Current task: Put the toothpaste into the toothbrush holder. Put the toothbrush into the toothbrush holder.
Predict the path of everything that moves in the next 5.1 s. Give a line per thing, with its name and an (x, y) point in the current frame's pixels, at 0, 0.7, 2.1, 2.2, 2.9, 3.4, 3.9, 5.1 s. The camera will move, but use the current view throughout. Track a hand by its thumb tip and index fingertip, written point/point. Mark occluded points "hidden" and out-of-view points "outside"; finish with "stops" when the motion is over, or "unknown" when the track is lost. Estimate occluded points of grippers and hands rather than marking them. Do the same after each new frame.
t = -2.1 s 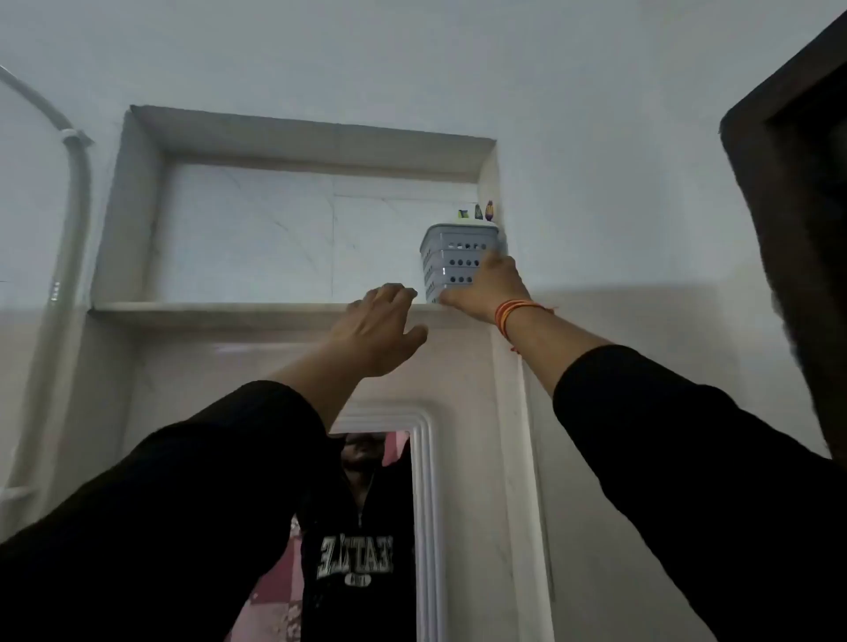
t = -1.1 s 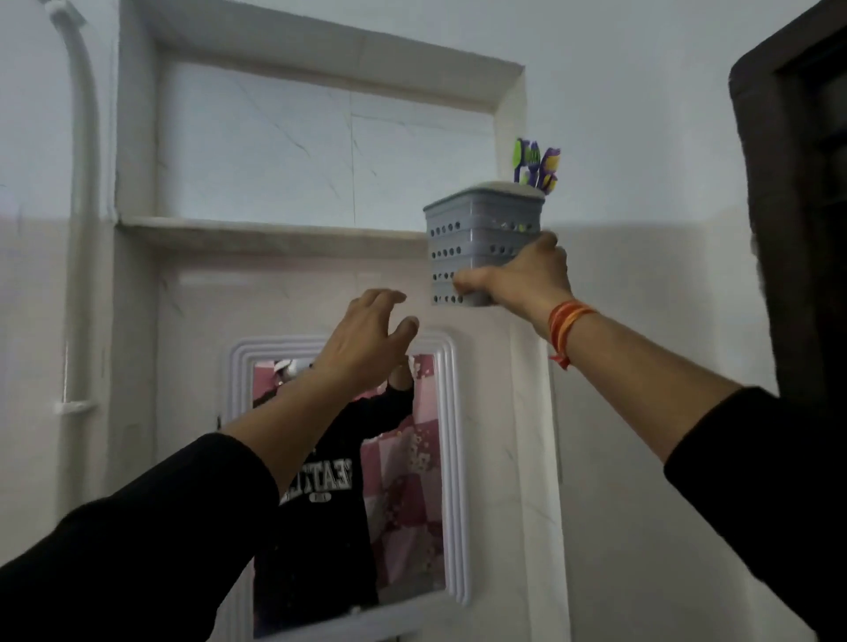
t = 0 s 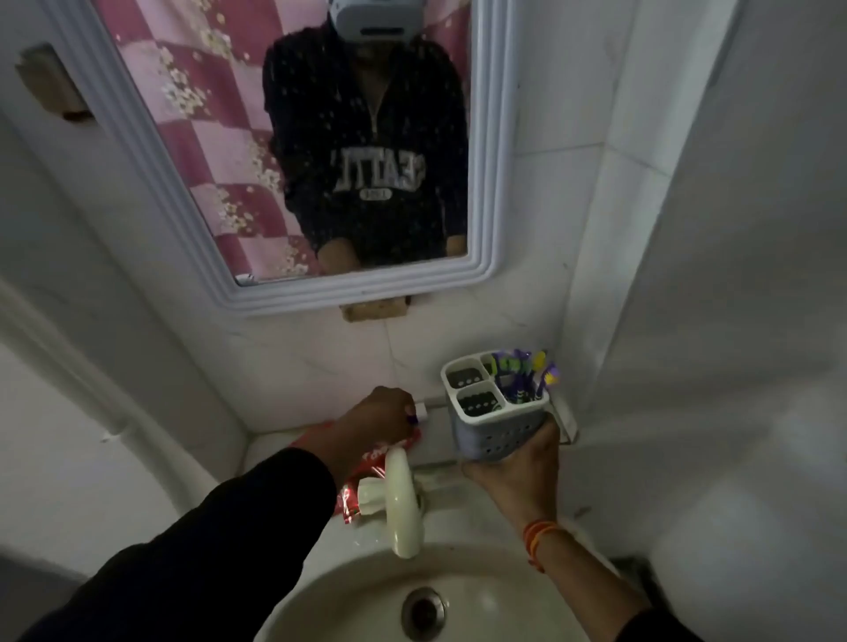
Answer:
gray toothbrush holder with brushes: (495, 408) (484, 446) (476, 473) (475, 474) (478, 475) (477, 475) (476, 479) (481, 473)
large red and purple toothpaste tube: (408, 416) hidden (398, 418) (402, 418) (433, 404) (490, 386) (492, 445) (492, 445)
red toothpaste tube: (369, 454) (421, 414) (487, 442) (487, 442) (487, 442) (487, 442) hidden hidden
small red toothpaste tube: (371, 461) (371, 461) (371, 461) (371, 461) (371, 461) (371, 461) hidden (419, 390)
left hand: (413, 429)/(411, 415) (429, 433)/(419, 403) (401, 419)/(396, 407) (390, 429)/(394, 413) (430, 414)/(438, 384) (487, 358)/(479, 344) (467, 438)/(463, 434) (406, 367)/(423, 359)
right hand: (459, 469)/(524, 418) (448, 512)/(520, 453) (440, 536)/(492, 480) (440, 531)/(491, 477) (441, 531)/(494, 479) (445, 541)/(490, 481) (445, 539)/(496, 477) (450, 538)/(474, 501)

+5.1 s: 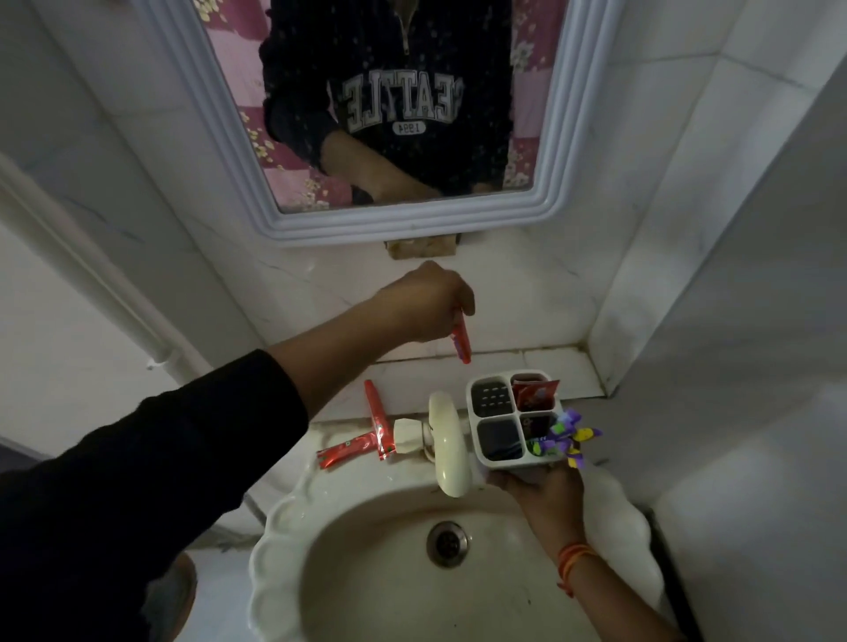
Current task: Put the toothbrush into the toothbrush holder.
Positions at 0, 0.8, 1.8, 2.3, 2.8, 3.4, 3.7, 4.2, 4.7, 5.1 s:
small red toothpaste tube: (379, 420) (379, 420) (471, 350) (486, 395) (480, 399) stops
small red toothpaste tube: (347, 450) (347, 450) (347, 450) (359, 444) (371, 438) (400, 372) (477, 369) (490, 414) (501, 452) (501, 452)
left hand: (453, 312)/(469, 304) (470, 366)/(459, 367) (464, 341)/(465, 322) (505, 389)/(482, 387) (374, 455)/(367, 431) (402, 373)/(390, 361) (480, 366)/(475, 338) (506, 455)/(502, 431) (374, 386)/(374, 372) (342, 400)/(360, 372)
right hand: (484, 480)/(508, 447) (482, 478)/(512, 443) (482, 473)/(520, 432) (482, 474)/(521, 432) (482, 476)/(518, 434) (483, 475)/(520, 432) stops

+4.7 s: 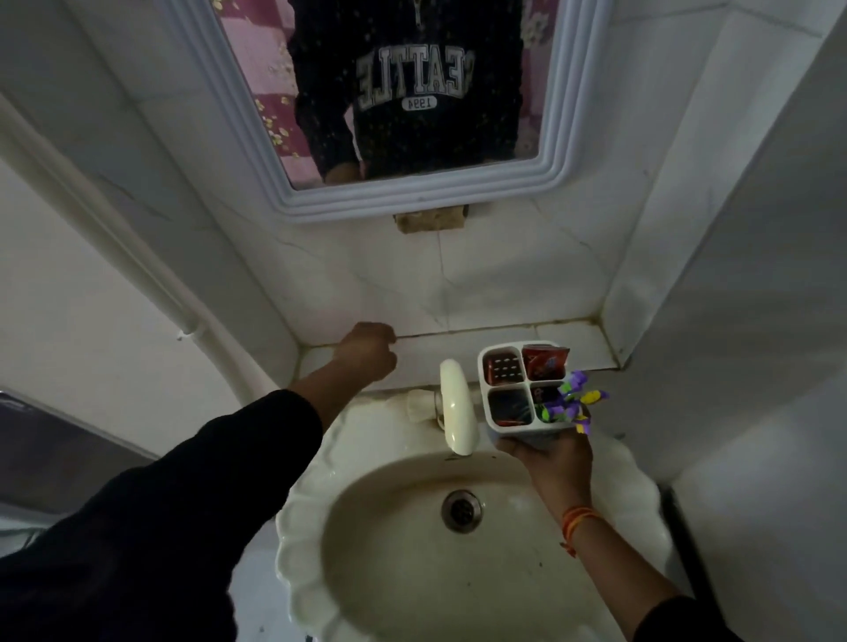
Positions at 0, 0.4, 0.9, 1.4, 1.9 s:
gray toothbrush holder with brushes: (527, 389) (528, 391) (526, 390) (524, 392) (538, 372)
small red toothpaste tube: (355, 362) (361, 362) (451, 307) (510, 404) (515, 386)
left hand: (388, 358)/(388, 346) (358, 373)/(375, 347) (463, 294)/(451, 294) (528, 389)/(512, 381) (500, 336)/(500, 347)
right hand: (494, 439)/(530, 406) (497, 439)/(536, 404) (493, 445)/(528, 410) (491, 442)/(537, 398) (513, 422)/(543, 392)

